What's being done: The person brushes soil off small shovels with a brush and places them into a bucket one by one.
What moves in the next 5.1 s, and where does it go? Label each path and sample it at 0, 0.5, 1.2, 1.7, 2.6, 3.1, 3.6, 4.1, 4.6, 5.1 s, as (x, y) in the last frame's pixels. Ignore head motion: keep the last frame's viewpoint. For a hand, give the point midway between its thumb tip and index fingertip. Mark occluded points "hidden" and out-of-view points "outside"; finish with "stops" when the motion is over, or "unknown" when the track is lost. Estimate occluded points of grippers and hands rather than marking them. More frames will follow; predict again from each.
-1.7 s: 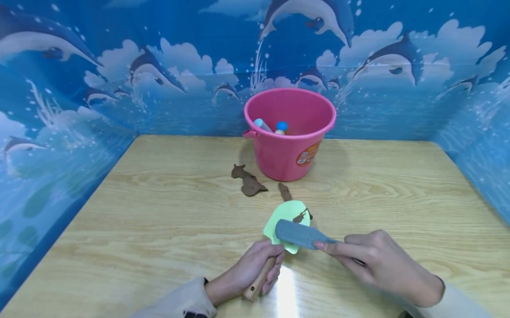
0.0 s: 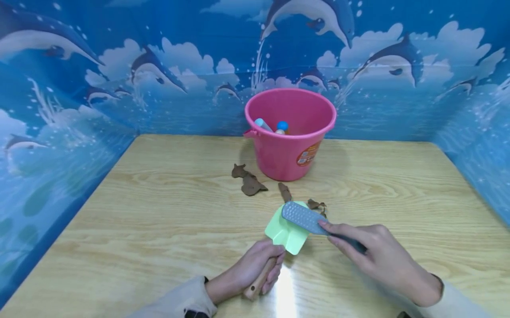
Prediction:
small green shovel with wooden handle: (280, 240) (279, 236) (280, 236) (280, 235) (279, 235) (283, 235) (281, 226) (279, 227) (284, 230) (285, 232)
blue-grey brush: (320, 225) (332, 205) (329, 205) (305, 236) (305, 239) (331, 204) (335, 196) (328, 207) (303, 237) (322, 216)
left hand: (281, 257) (279, 254) (280, 253) (280, 252) (280, 253) (289, 259) (284, 244) (284, 243) (290, 249) (288, 252)
right hand: (327, 233) (334, 220) (333, 223) (314, 248) (315, 252) (336, 219) (342, 210) (335, 223) (310, 247) (326, 226)

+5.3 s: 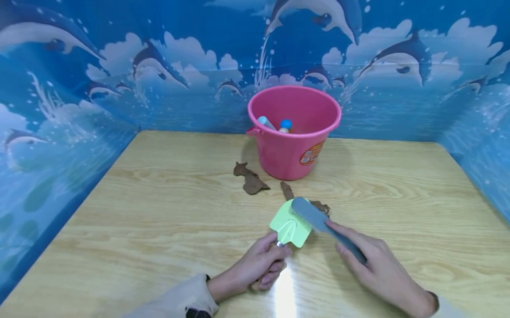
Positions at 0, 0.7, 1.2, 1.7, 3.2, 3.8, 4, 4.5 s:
small green shovel with wooden handle: (286, 232) (289, 235) (288, 234) (289, 235) (290, 237) (294, 243) (293, 243) (289, 234)
blue-grey brush: (324, 225) (320, 234) (322, 232) (328, 226) (316, 243) (315, 244) (317, 240) (311, 249)
left hand: (290, 253) (291, 257) (290, 255) (291, 256) (292, 259) (296, 263) (295, 263) (289, 257)
right hand: (330, 237) (330, 250) (330, 251) (332, 245) (327, 259) (326, 258) (324, 256) (323, 261)

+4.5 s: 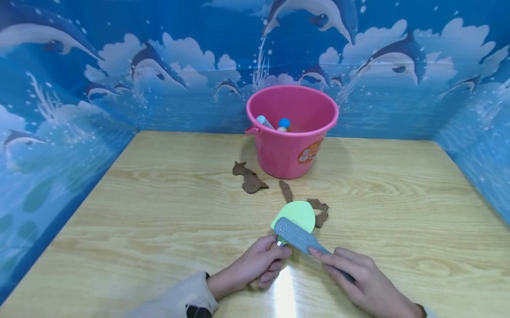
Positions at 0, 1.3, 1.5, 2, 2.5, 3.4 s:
small green shovel with wooden handle: (288, 231) (272, 179) (277, 155) (304, 111) hidden hidden
blue-grey brush: (310, 246) (347, 222) (344, 226) (341, 231) (341, 233) (364, 220)
left hand: (288, 255) (276, 203) (278, 177) (296, 122) (312, 122) (310, 129)
right hand: (322, 257) (352, 237) (351, 240) (349, 247) (348, 251) (365, 238)

